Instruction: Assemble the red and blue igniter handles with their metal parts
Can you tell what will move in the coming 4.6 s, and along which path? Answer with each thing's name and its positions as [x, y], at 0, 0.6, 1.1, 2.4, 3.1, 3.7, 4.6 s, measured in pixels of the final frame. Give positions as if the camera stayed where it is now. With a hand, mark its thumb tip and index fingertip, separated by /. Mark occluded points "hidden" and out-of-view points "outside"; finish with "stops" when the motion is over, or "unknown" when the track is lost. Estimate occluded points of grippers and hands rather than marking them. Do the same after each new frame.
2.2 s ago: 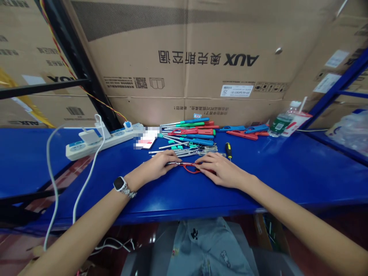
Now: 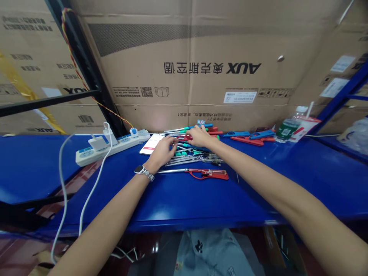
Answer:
red handle cover shell: [187, 138] [212, 154] [213, 158] [213, 165] stops
small green trigger: hidden hidden hidden [195, 149] [195, 150] [199, 152] [201, 157]
left hand: [176, 144]/[179, 144] [202, 161]/[206, 150] [203, 164]/[200, 155] [180, 149]/[181, 150] [194, 152]/[197, 148] [197, 150]/[200, 151] [200, 156]/[201, 157]
right hand: [187, 140]/[186, 137] [212, 152]/[206, 149] [210, 163]/[207, 156] [200, 152]/[199, 152] [195, 149]/[195, 150] [198, 149]/[199, 152] [203, 153]/[207, 161]

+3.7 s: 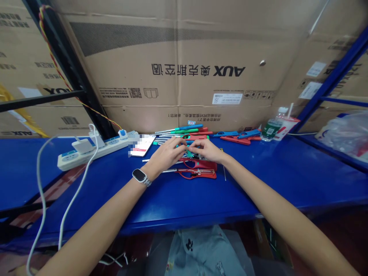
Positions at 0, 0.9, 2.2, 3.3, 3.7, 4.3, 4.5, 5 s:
small green trigger: [188, 153] [189, 157] [188, 171] [191, 170] [193, 170] [191, 168] stops
left hand: [186, 151]/[188, 151] [187, 157]/[189, 157] [186, 171]/[183, 172] [186, 174]/[185, 172] [187, 174]/[187, 176] [188, 172]/[189, 177] [186, 171]/[187, 177] [184, 170]/[184, 176]
right hand: [187, 149]/[188, 153] [191, 153]/[195, 161] [196, 171]/[201, 170] [190, 173]/[191, 172] [192, 171]/[193, 171] [193, 169]/[191, 169] [192, 168]/[191, 168] [190, 167]/[191, 169]

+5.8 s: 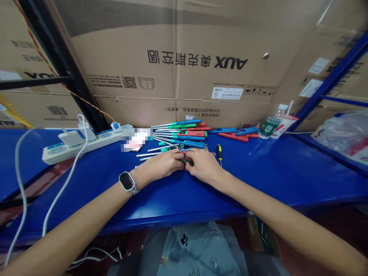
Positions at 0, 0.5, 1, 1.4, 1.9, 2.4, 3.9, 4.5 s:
red handle cover shell: [187, 156] [187, 156] [187, 156] [187, 156] [187, 156] [190, 154] [192, 163] [193, 163]
left hand: [183, 168]/[184, 172] [180, 166]/[182, 169] [180, 167]/[182, 170] [179, 166]/[182, 172] [178, 168]/[181, 163] [170, 164]/[173, 163] [180, 170]/[183, 159] [192, 170]/[189, 163]
right hand: [188, 161]/[187, 163] [187, 163]/[187, 163] [187, 163]/[188, 162] [186, 163]/[187, 164] [187, 174]/[185, 164] [193, 157]/[188, 153] [197, 168]/[192, 163] [196, 169]/[189, 162]

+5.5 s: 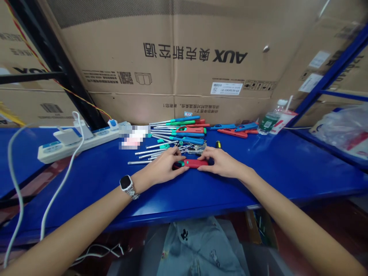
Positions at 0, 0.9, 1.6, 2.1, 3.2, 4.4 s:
red igniter body with metal tube: [190, 166] [183, 166] [181, 165] [183, 165] stops
left hand: [189, 168]/[188, 162] [186, 170]/[183, 163] [177, 168]/[179, 161] [183, 169]/[181, 162] [187, 169]/[186, 156] [188, 170]/[182, 163]
right hand: [198, 169]/[198, 164] [181, 174]/[186, 165] [187, 168]/[185, 163] [188, 168]/[186, 163] [191, 167]/[186, 159] [190, 167]/[184, 161]

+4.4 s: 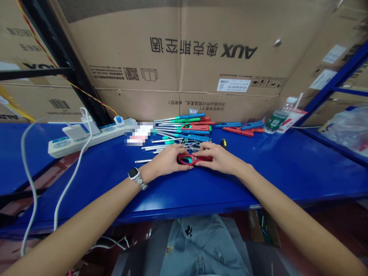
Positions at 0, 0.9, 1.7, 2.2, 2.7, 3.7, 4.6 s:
red igniter body with metal tube: [190, 162] [193, 162] [189, 159] [189, 159] [189, 158] [190, 157] [197, 142]
red handle cover shell: [196, 158] [198, 159] [192, 157] [192, 157] [191, 156] [192, 154] [197, 138]
left hand: [194, 167]/[188, 160] [181, 159]/[181, 160] [186, 163]/[185, 159] [188, 161]/[185, 160] [186, 160]/[183, 160] [187, 157]/[184, 156] [205, 126]/[209, 138]
right hand: [196, 164]/[190, 158] [192, 166]/[196, 160] [191, 164]/[196, 158] [192, 162]/[194, 160] [192, 161]/[192, 158] [192, 157]/[203, 162] [202, 137]/[194, 155]

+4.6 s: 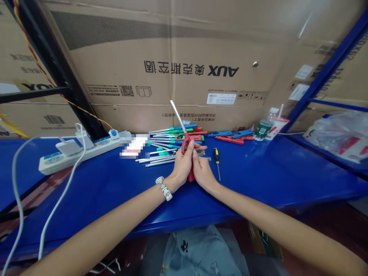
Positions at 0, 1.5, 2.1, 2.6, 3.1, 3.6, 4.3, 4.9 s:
red igniter body with metal tube: [189, 153] [182, 162] stops
red handle cover shell: [189, 150] [183, 158] stops
left hand: [196, 138]/[201, 148] [188, 163]/[184, 167] [189, 162]/[184, 166] [188, 164]/[188, 165] [184, 164]/[182, 166] stops
right hand: [192, 148]/[187, 165] [191, 151]/[198, 153] [196, 146]/[199, 147] [190, 150]/[193, 152] [195, 147]/[202, 154] [193, 154]/[199, 155] [196, 154]/[199, 151] [197, 153]/[199, 151]

